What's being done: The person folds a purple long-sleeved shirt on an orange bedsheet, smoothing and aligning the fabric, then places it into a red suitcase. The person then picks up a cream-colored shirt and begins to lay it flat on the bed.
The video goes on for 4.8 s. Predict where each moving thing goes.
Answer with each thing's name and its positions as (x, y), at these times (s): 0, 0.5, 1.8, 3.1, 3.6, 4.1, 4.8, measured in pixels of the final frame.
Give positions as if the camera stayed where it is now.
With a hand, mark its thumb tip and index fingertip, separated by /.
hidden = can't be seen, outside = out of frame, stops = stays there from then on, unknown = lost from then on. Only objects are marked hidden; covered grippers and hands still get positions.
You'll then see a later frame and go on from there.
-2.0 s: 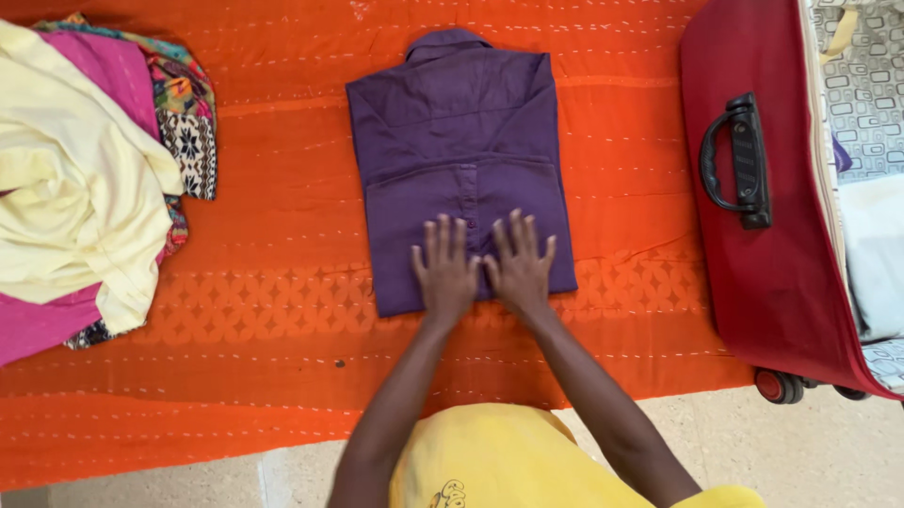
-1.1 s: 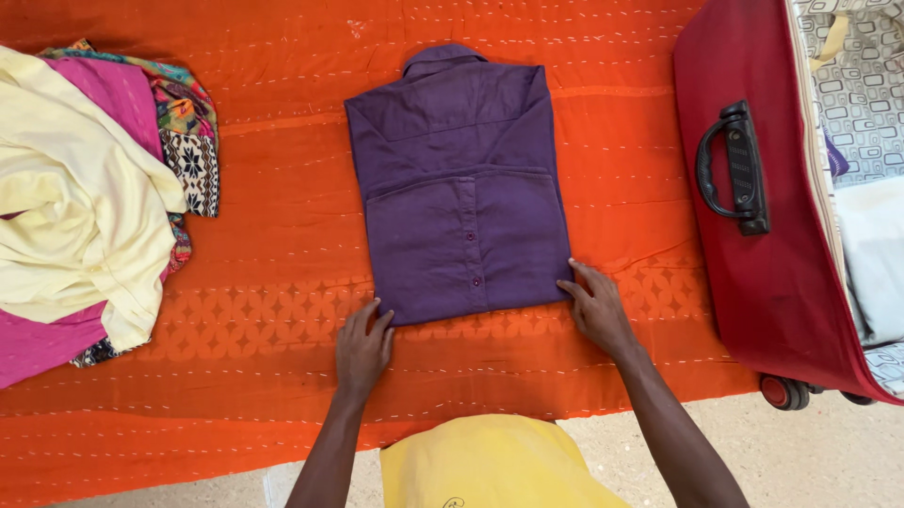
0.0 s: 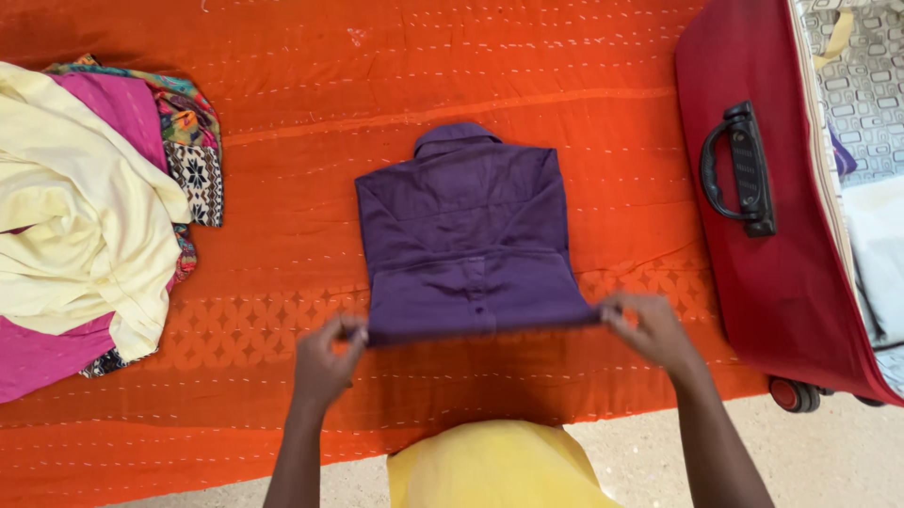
purple long-sleeved shirt: (468, 240) (464, 208) (458, 203) (469, 205) stops
left hand: (363, 332)/(364, 326) (365, 159)/(342, 148) (385, 282)/(384, 257) (435, 218)/(418, 185) (423, 254)/(414, 231) (422, 263)/(417, 243) (428, 259)/(433, 232)
right hand: (605, 315)/(601, 309) (539, 132)/(549, 114) (543, 258)/(541, 228) (520, 202)/(530, 170) (552, 240)/(553, 211) (551, 235)/(552, 227) (505, 267)/(503, 235)

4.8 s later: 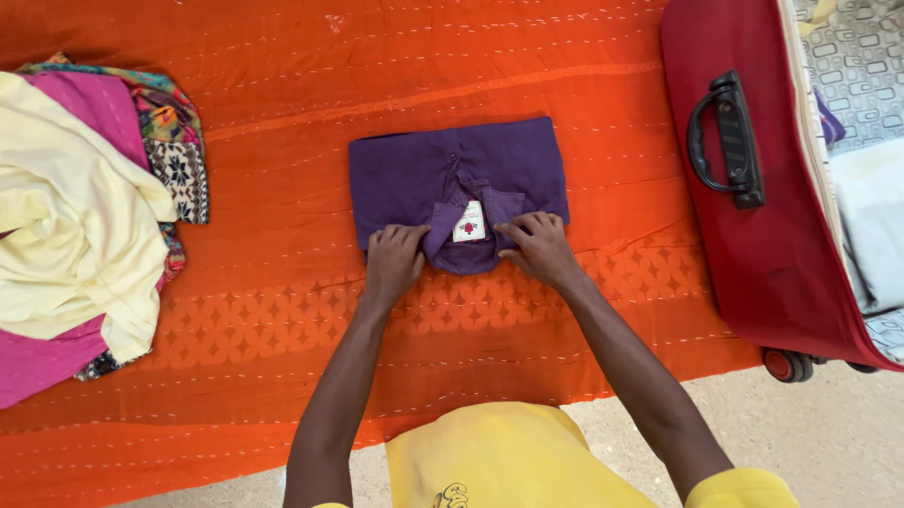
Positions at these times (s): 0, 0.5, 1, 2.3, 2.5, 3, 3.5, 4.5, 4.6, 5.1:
purple long-sleeved shirt: (459, 189) (458, 191) (460, 188) (463, 193) (462, 189) (457, 182) (461, 186) (458, 191) (464, 183) (731, 78)
left hand: (420, 252)/(424, 225) (418, 219)/(421, 198) (445, 264)/(437, 226) (439, 262)/(430, 246) (439, 247)/(425, 244) (442, 200)/(422, 168) (390, 207)/(343, 191) (377, 207)/(372, 177) (380, 193)/(376, 161) (578, 50)/outside
right hand: (499, 257)/(496, 226) (499, 255)/(496, 226) (507, 232)/(507, 220) (500, 266)/(502, 237) (503, 261)/(504, 238) (466, 200)/(475, 166) (536, 197)/(560, 170) (546, 191)/(531, 171) (557, 182)/(538, 162) (865, 147)/(862, 102)

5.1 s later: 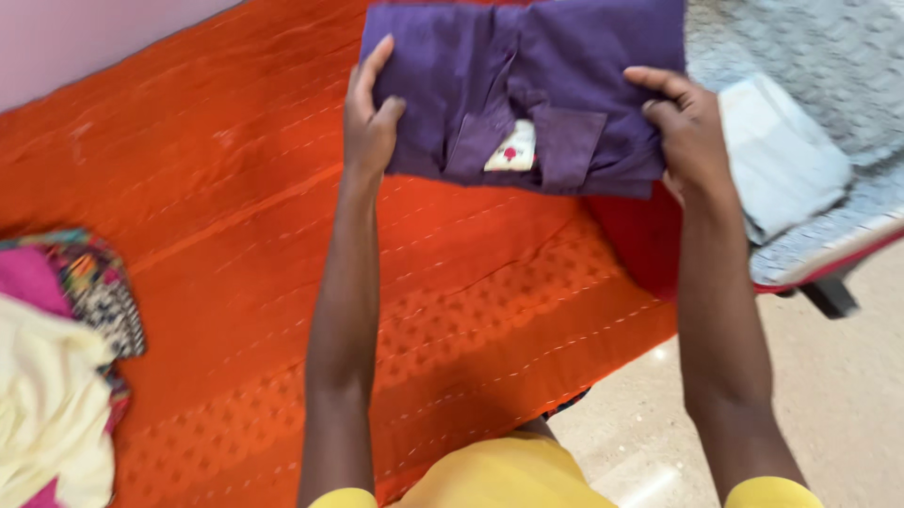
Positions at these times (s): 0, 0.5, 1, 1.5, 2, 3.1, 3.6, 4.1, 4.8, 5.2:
purple long-sleeved shirt: (523, 92) outside outside outside outside (621, 63) stops
cream button-up shirt: (49, 402) (49, 402) (49, 402) (49, 402) (49, 402) (49, 402) (49, 402) (49, 402) (17, 388) (130, 337)
right hand: (649, 113)/(630, 80) (792, 71)/(792, 33) (751, 90)/(763, 45) (751, 98)/(773, 55) (741, 109)/(754, 70) (665, 41)/outside (394, 109)/(378, 65) (199, 286)/(169, 265) (178, 359)/(154, 345) (172, 316)/(188, 283)

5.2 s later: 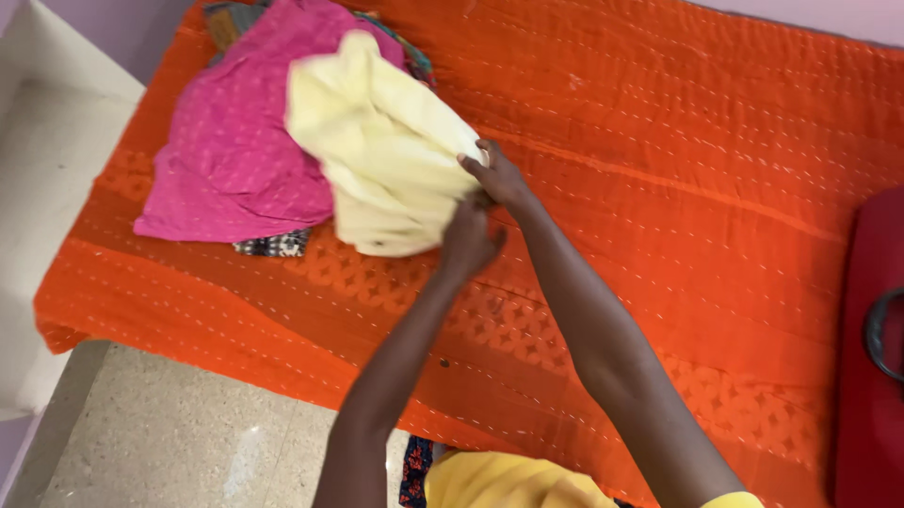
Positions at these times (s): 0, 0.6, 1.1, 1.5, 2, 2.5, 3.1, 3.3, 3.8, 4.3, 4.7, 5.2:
cream button-up shirt: (388, 148) (606, 303) (613, 304) (639, 278) (720, 273) (660, 234) (772, 311) (720, 253) (663, 198) (649, 204) (645, 206) (661, 202)
left hand: (500, 231)/(493, 200) (541, 263)/(519, 262) (582, 282)/(559, 275) (581, 219)/(582, 202) (590, 280)/(584, 265) (550, 165)/(544, 137) (446, 232)/(444, 217) (497, 136)/(493, 117) (567, 67)/(570, 35) (559, 218)/(535, 189) (520, 220)/(505, 213) (514, 188)/(499, 192)
right hand: (464, 163)/(479, 150) (651, 327)/(639, 319) (652, 249)/(677, 219) (722, 228)/(729, 220) outside (839, 257)/(843, 242) outside outside (847, 156)/(857, 138) (705, 260)/(735, 244) (725, 302)/(735, 295) (852, 246)/(892, 232)

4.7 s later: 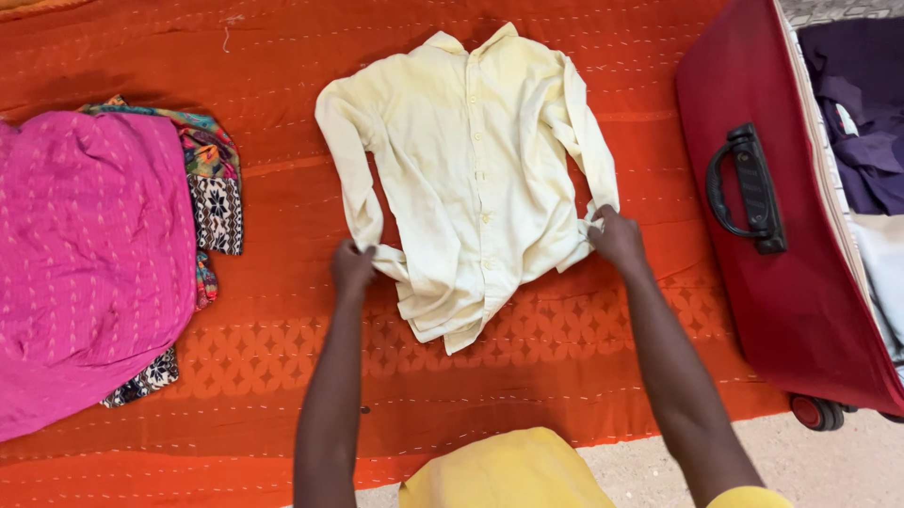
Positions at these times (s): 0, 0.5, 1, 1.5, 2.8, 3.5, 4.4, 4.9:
cream button-up shirt: (473, 181) (477, 174) (477, 171) (475, 185) (498, 210) (495, 209) (490, 231) (489, 225)
left hand: (372, 245)/(357, 244) (341, 225)/(334, 232) (449, 296)/(461, 293) (427, 310)/(425, 296) (429, 352)/(419, 345) (499, 370)/(499, 360) (414, 243)/(384, 211) (485, 153)/(462, 129)
right hand: (594, 228)/(601, 216) (664, 134)/(690, 105) (536, 256)/(552, 253) (531, 277)/(533, 259) (582, 336)/(599, 323) (522, 352)/(524, 343) (571, 222)/(592, 190) (488, 174)/(494, 143)

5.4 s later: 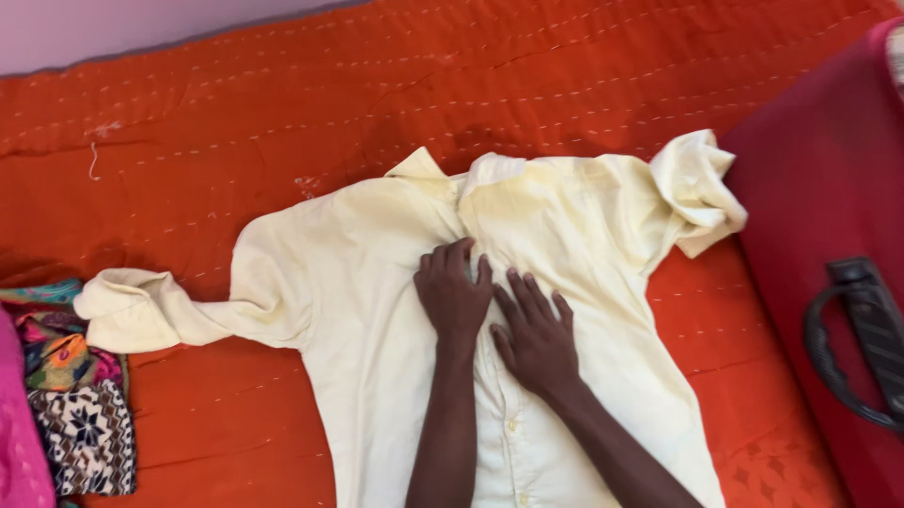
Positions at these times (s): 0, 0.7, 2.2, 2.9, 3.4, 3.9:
cream button-up shirt: (494, 374) (500, 351) (504, 340) (507, 344) (498, 347) (496, 358)
left hand: (482, 264)/(471, 248) (490, 261)/(482, 245) (468, 263)/(436, 231) (442, 264)/(396, 232) (437, 265)/(398, 231) (435, 260)/(401, 231)
right hand: (501, 325)/(503, 290) (486, 192)/(517, 193) (608, 157)/(627, 144) (549, 201)/(580, 157) (487, 275)/(496, 231) (551, 271)/(571, 230)

